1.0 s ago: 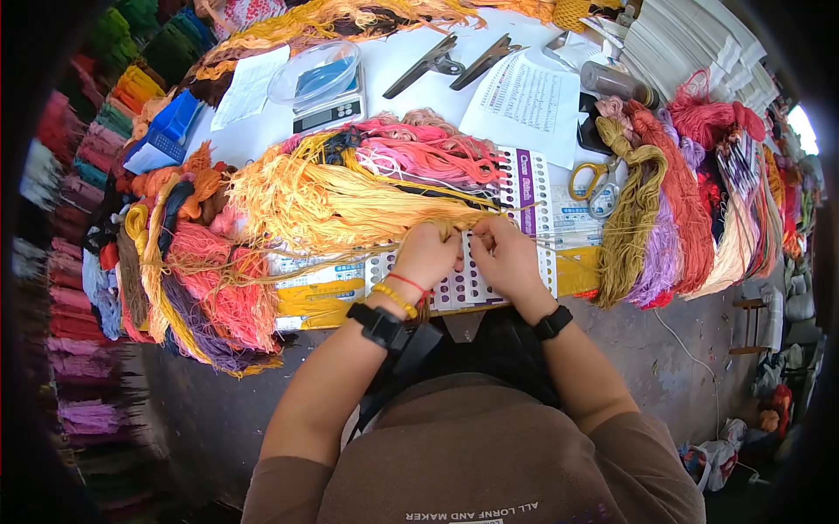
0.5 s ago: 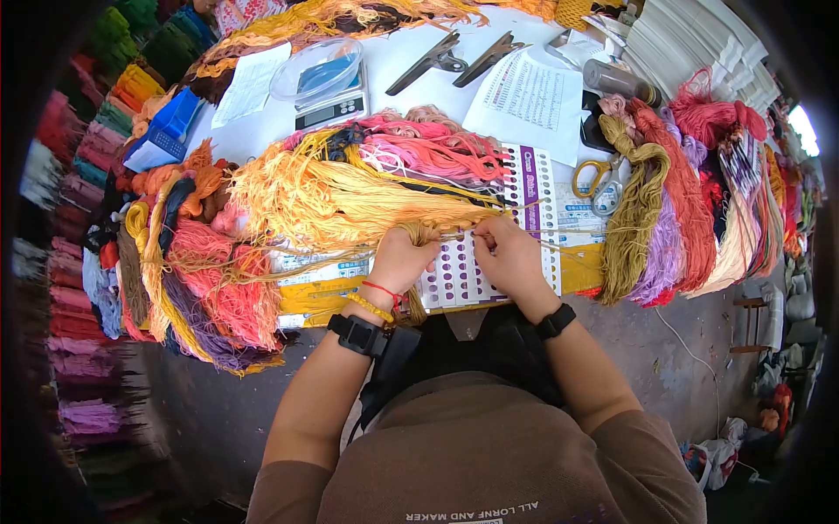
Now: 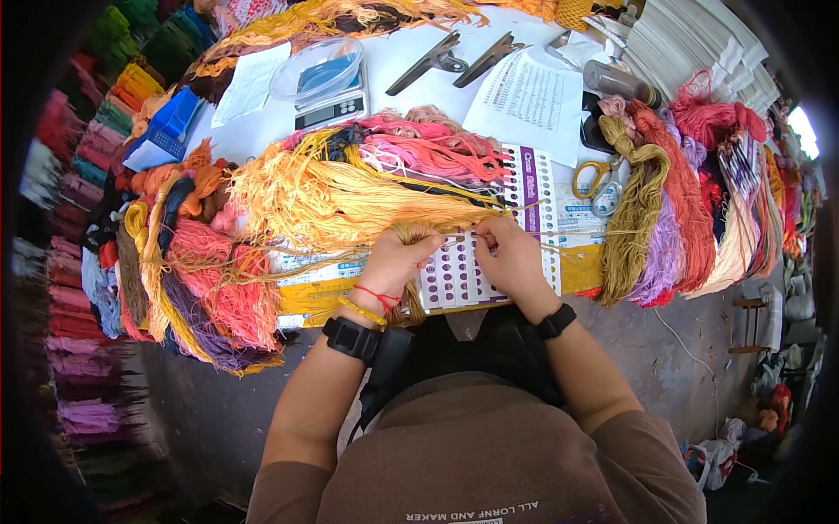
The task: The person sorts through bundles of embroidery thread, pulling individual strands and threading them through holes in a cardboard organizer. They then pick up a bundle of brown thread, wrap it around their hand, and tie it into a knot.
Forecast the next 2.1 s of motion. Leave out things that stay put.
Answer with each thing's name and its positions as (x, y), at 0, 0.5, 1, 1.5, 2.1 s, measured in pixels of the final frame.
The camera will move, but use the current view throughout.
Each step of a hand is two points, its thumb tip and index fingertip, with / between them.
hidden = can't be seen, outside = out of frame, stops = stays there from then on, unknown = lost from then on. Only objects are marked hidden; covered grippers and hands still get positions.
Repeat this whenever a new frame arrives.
olive-brown thread bundle: (414, 236) (435, 237) (333, 278) (362, 278) (402, 277)
thin golden-brown thread strand: (370, 250) (377, 250) (385, 243) (366, 250) (352, 258)
left hand: (441, 236)/(442, 242) (458, 228)/(474, 229) (319, 233)/(320, 245) (289, 247)/(312, 245) (415, 264)/(436, 254)
right hand: (483, 241)/(485, 233) (489, 237)/(490, 233) (479, 243)/(485, 230) (474, 238)/(478, 234) (417, 283)/(417, 283)

